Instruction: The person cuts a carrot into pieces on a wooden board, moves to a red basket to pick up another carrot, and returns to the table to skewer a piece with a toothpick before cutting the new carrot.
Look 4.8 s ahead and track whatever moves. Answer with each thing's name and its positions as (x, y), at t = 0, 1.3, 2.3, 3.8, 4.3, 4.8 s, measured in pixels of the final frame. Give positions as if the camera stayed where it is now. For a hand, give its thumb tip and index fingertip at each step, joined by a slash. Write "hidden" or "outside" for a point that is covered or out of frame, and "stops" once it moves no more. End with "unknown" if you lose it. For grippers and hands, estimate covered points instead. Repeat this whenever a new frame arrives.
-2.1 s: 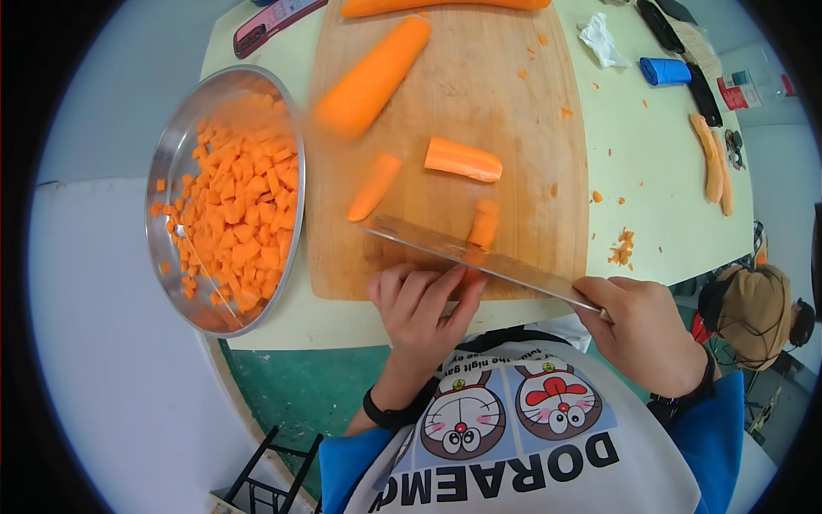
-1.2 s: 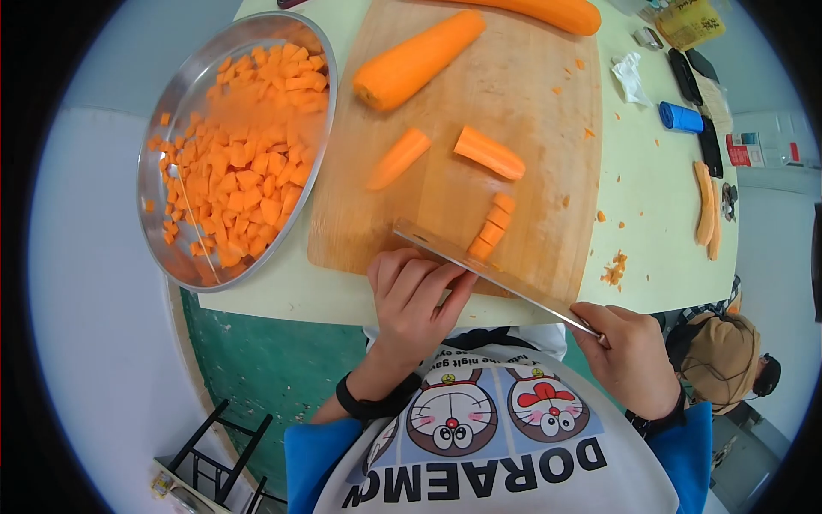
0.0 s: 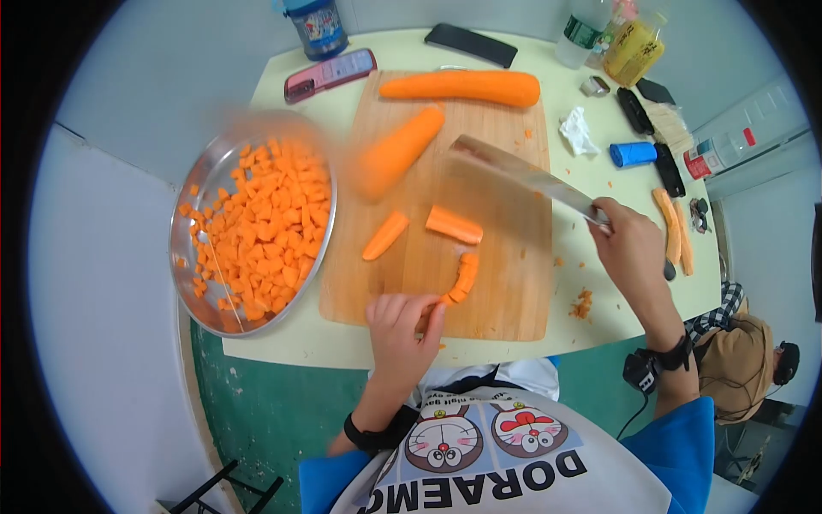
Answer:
steel cleaver with black handle: (546, 184) (503, 151) stops
thin wooden skewer: (225, 285) hidden (504, 259) (514, 300) (515, 294) (518, 301)
small carrot chunk: (469, 260) (469, 260) (501, 278) (549, 272) stops
left hand: (437, 306)/(435, 303) (341, 293)/(343, 280) (484, 296)/(487, 296) (476, 329)/(478, 315) (480, 321)/(481, 309) (483, 326)/(484, 314)
right hand: (594, 221)/(600, 212) (511, 279)/(499, 251) (512, 278)/(492, 253) (576, 261)/(542, 261) (568, 258)/(538, 262) (563, 275)/(542, 270)

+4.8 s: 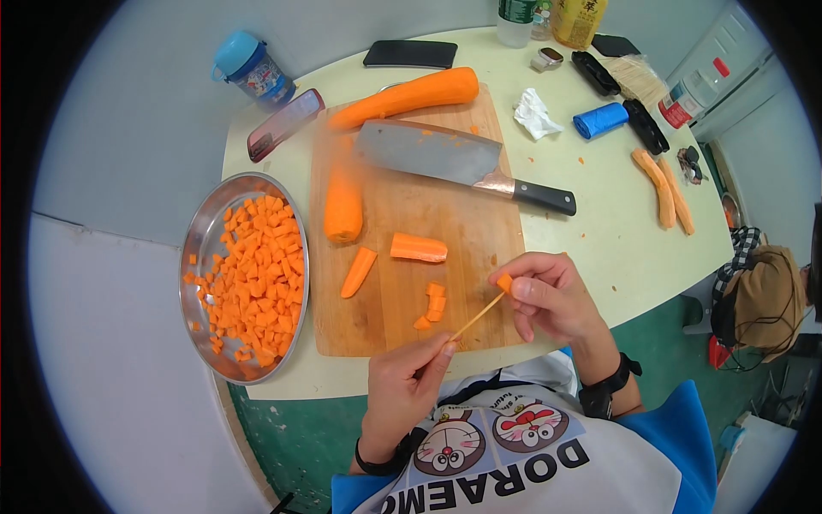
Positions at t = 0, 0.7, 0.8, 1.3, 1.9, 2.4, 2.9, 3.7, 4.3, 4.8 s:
thin wooden skewer: (478, 316) (483, 328) (488, 335) (491, 339) (486, 311) (474, 315) (478, 312) (488, 319) (487, 333) (269, 324)
small carrot chunk: (505, 283) (513, 303) (515, 313) (512, 319) (471, 318) (479, 310) (473, 317) (465, 323) (476, 337) (413, 293)
left hand: (450, 345)/(451, 332) (461, 346)/(457, 332) (467, 354)/(477, 361) (462, 361)/(478, 376) (466, 332)/(468, 331) (445, 329)/(464, 331) (439, 330)/(463, 337) (439, 338)/(450, 326) (432, 354)/(433, 341) (265, 356)/(262, 348)
right hand: (517, 283)/(495, 281) (517, 314)/(500, 299) (517, 321)/(501, 302) (514, 331)/(494, 310) (476, 331)/(456, 306) (487, 337)/(471, 291) (477, 346)/(459, 289) (462, 351)/(443, 303) (467, 357)/(456, 330) (414, 313)/(411, 287)

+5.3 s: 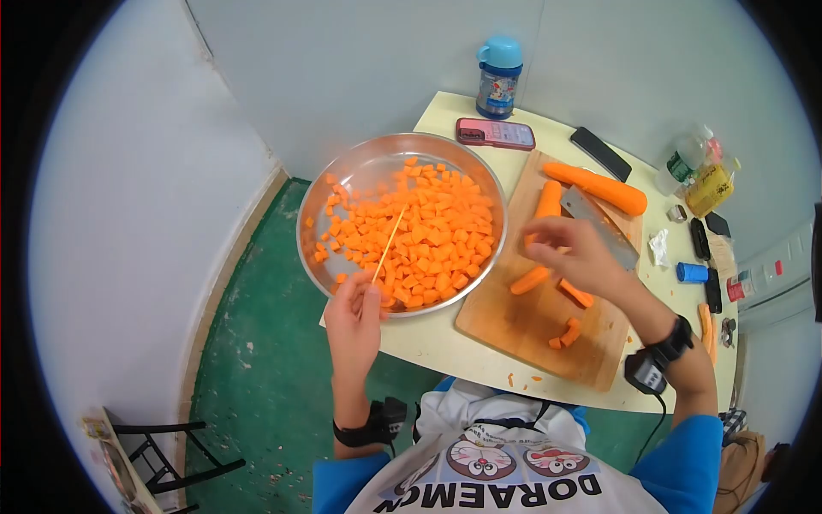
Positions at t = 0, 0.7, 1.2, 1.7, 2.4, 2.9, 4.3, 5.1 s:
steel cleaver with black handle: (610, 236) (610, 245) (611, 244) (660, 293) (651, 297) (631, 309) (587, 346) (580, 348)
thin wooden skewer: (388, 245) hidden hidden hidden (428, 175) stops
carrot strip sliced into chunks: (569, 335) (569, 335) (568, 334) (566, 344) (557, 357) (475, 250) hidden hidden
narrow tapered carrot strip: (530, 280) (530, 280) (530, 280) (530, 280) (530, 280) (530, 280) (555, 329) (560, 329)
left hand: (373, 285)/(372, 273) (413, 161)/(413, 146) (583, 353)/(579, 325) (571, 337)/(576, 326) (564, 356)/(568, 353) (503, 242)/(492, 246) (547, 354)/(551, 333) (544, 347)/(549, 333)
right hand: (532, 250)/(526, 234) (637, 304)/(649, 283) (639, 287)/(642, 265) (672, 334)/(669, 347) (657, 340)/(654, 348) (652, 347)/(650, 342) (627, 387)/(625, 353) (622, 389)/(619, 357)

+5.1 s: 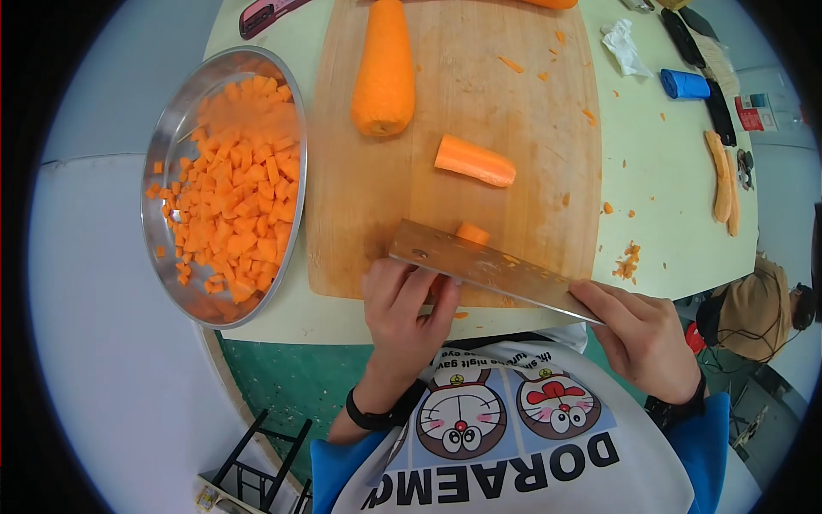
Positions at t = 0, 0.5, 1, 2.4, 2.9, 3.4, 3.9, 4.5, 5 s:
steel cleaver with black handle: (507, 274) (512, 273) (510, 276) (508, 276) (496, 269) (472, 286) stops
left hand: (449, 279)/(442, 264) (450, 275)/(445, 261) (447, 277)/(444, 265) (452, 272)/(446, 261) (454, 270)/(446, 258) (445, 296)/(433, 275) (436, 295)/(436, 276) (444, 294)/(438, 278) (437, 292)/(435, 277)
right hand: (600, 328)/(584, 285) (598, 327)/(586, 291) (596, 330)/(585, 298) (590, 331)/(584, 303) (585, 328)/(580, 311) (568, 345)/(562, 323) (575, 341)/(566, 315) stops

